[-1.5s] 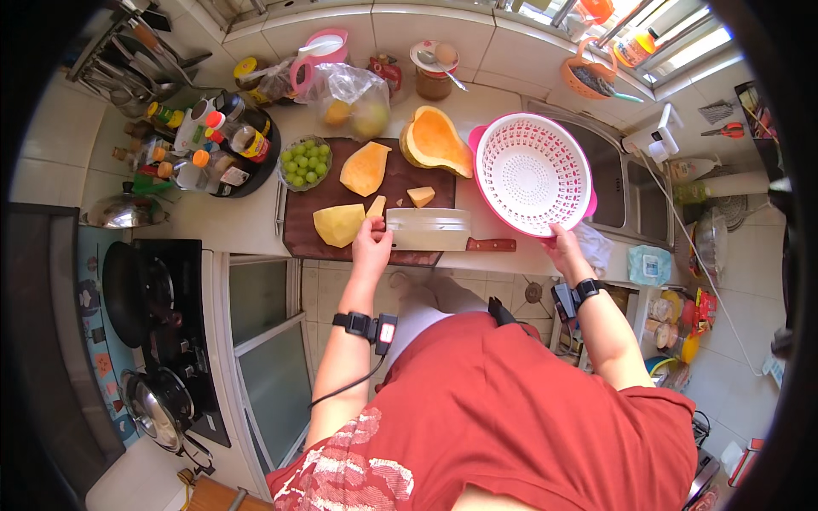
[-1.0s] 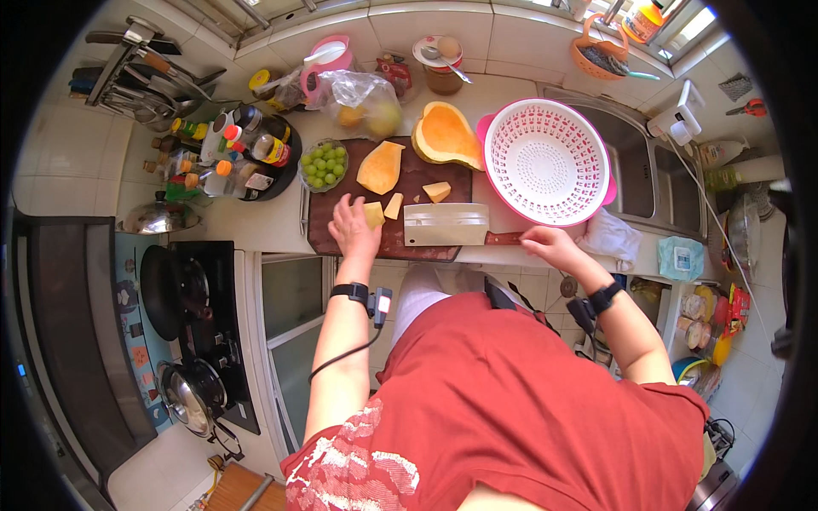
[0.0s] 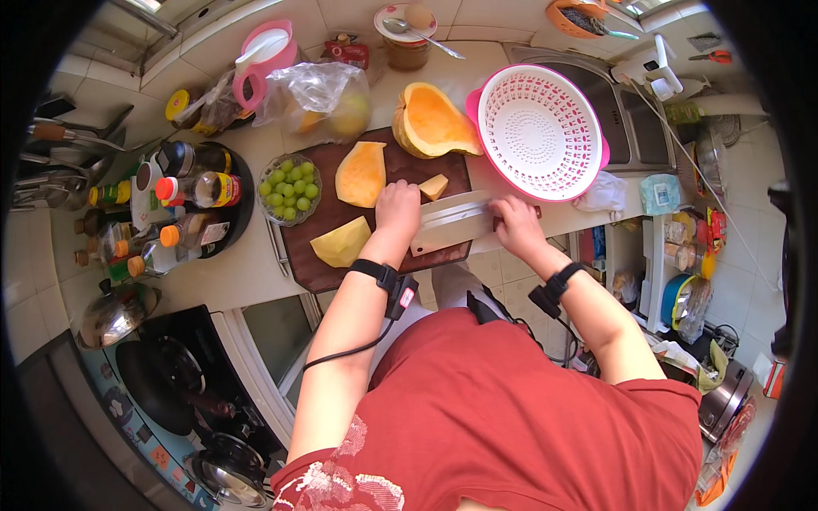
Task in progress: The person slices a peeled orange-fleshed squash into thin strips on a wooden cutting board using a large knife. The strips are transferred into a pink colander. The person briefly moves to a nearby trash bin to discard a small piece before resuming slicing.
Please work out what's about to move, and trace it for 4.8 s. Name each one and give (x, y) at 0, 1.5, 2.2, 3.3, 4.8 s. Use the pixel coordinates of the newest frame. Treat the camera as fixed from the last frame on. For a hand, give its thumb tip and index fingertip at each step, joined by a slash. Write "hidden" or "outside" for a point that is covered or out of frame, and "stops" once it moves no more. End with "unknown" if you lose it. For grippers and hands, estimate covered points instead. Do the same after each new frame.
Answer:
cleaver with wooden handle: (460, 220) (427, 224) (450, 270) (458, 207) (457, 223)
oblong peeled squash chunk: hidden hidden hidden (385, 206) (421, 229)
left hand: (406, 204)/(411, 196) (480, 433)/(482, 432) (482, 437)/(481, 435) (399, 223)/(381, 212) (410, 241)/(412, 236)
right hand: (501, 221)/(494, 205) (466, 234)/(474, 232) (488, 273)/(495, 271) (501, 249)/(510, 247) (510, 259)/(514, 255)

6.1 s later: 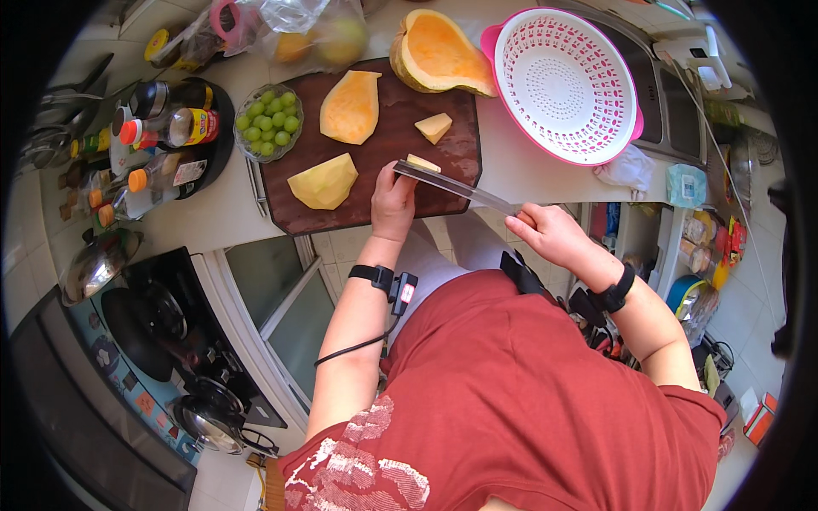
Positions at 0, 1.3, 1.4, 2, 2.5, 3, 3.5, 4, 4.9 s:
cleaver with wooden handle: (458, 188) (455, 189) (455, 189) (455, 173) (438, 161) (448, 169) (455, 169) (457, 166) (447, 179)
oblong peeled squash chunk: (418, 167) (431, 175) (431, 174) (426, 165) (426, 165) (408, 180) (401, 175) (406, 180) (417, 173)
left hand: (411, 180)/(415, 167) (409, 184)/(413, 174) (409, 185)/(413, 174) (412, 179)/(416, 168) (413, 173)/(413, 164) (399, 193)/(396, 181) (401, 185)/(392, 176) (408, 184)/(402, 180) (423, 185)/(406, 173)
right hand: (508, 221)/(521, 224) (506, 215)/(527, 218) (507, 215)/(528, 217) (504, 193)/(530, 199) (490, 178)/(509, 189) (501, 193)/(516, 204) (504, 199)/(510, 206) (507, 199)/(506, 199) (504, 208)/(515, 216)

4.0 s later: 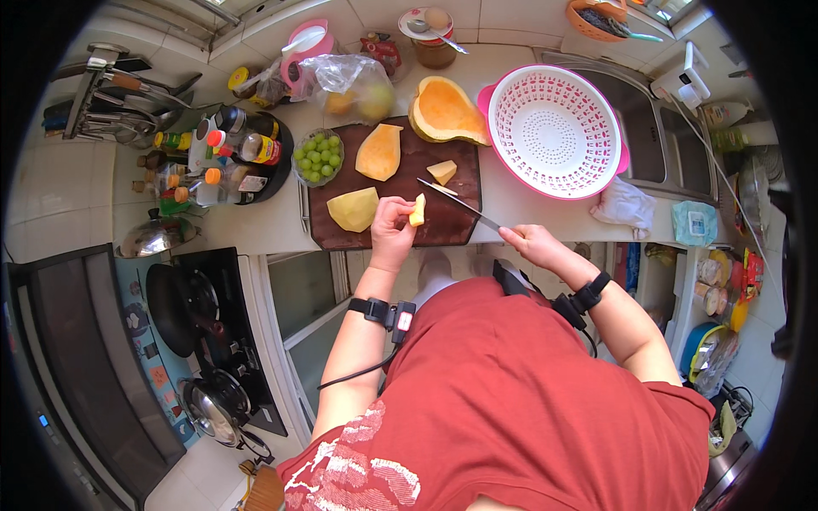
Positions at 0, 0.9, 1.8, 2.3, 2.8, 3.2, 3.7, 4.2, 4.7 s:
cleaver with wooden handle: (461, 204) (453, 215) (456, 220) (450, 221) (445, 216) (439, 219) (442, 227) (465, 203) (541, 169)
left hand: (418, 215)/(412, 210) (436, 221)/(421, 209) (429, 221)/(424, 210) (428, 221)/(424, 214) (430, 220)/(424, 212) (428, 223)/(419, 217) (421, 228)/(416, 219) (419, 212)/(414, 200) (452, 218)/(434, 196)
right hand: (500, 231)/(506, 236) (496, 238)/(512, 250) (501, 244)/(522, 264) (489, 238)/(510, 254) (485, 233)/(507, 252) (475, 241)/(490, 257) (470, 253)/(489, 265) (503, 242)/(515, 257) (574, 209)/(581, 239)

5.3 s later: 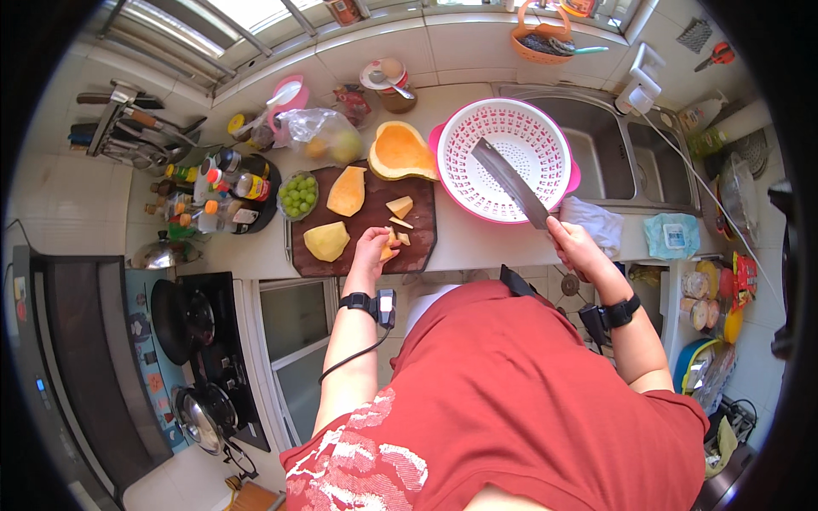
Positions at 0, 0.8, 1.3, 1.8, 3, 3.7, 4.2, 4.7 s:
cleaver with wooden handle: (513, 184) (515, 189) (544, 180) (543, 184) (428, 233) (425, 231) (419, 223) (418, 238)
small triangular squash chunk: (400, 206) (400, 206) (400, 206) (400, 206) (384, 230) (399, 227) stops
bunch of squash slices: (391, 244) (422, 232) (498, 175) stops
left hand: (387, 235)/(387, 230) (430, 229)/(414, 227) (441, 194)/(425, 187) (431, 193)/(430, 186) (384, 231)/(386, 222) (402, 232)/(402, 227) (398, 232)/(392, 225) (407, 241)/(404, 233)
right hand: (547, 217)/(558, 245) (550, 222)/(558, 249) (574, 215)/(574, 246) (571, 223)/(572, 252) (459, 260)/(470, 283) (452, 253)/(467, 279) (448, 241)/(465, 259) (449, 259)/(469, 266)

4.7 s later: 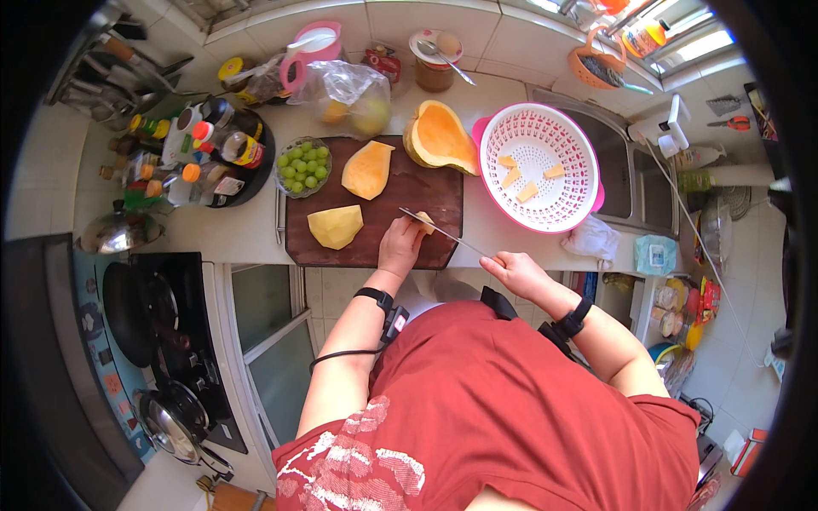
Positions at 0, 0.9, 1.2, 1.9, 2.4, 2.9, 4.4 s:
right hand: (481, 261)/(493, 267) (466, 259)/(476, 275) (478, 265)/(491, 281) (467, 254)/(480, 267) (479, 257)/(496, 272) (476, 253)/(490, 266) (476, 248)/(493, 262)

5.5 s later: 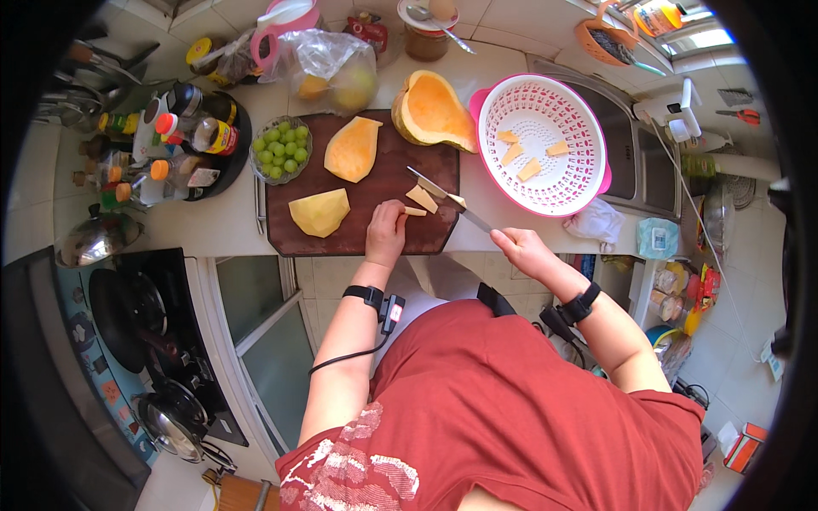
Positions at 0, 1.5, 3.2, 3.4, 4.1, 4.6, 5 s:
cleaver with wooden handle: (451, 201) (588, 211) (595, 179) (575, 174) (511, 233) (477, 214) (446, 213)
large peeled yellow squash piece: (320, 212) (320, 212) (326, 203) (315, 208) (349, 219) (399, 209) (413, 207)
bunch of squash slices: (436, 192) (541, 143) stops
left hand: (404, 212)/(404, 211) (440, 164)/(436, 152) (329, 200)/(295, 188) (315, 215)/(270, 203) (346, 239)/(344, 228) (394, 227)/(396, 222) (413, 229)/(414, 223)
right hand: (490, 234)/(501, 248) (609, 255)/(619, 259) (610, 227)/(606, 244) (598, 223)/(599, 241) (528, 267)/(543, 282) (507, 266)/(513, 275) (484, 260)/(488, 264)

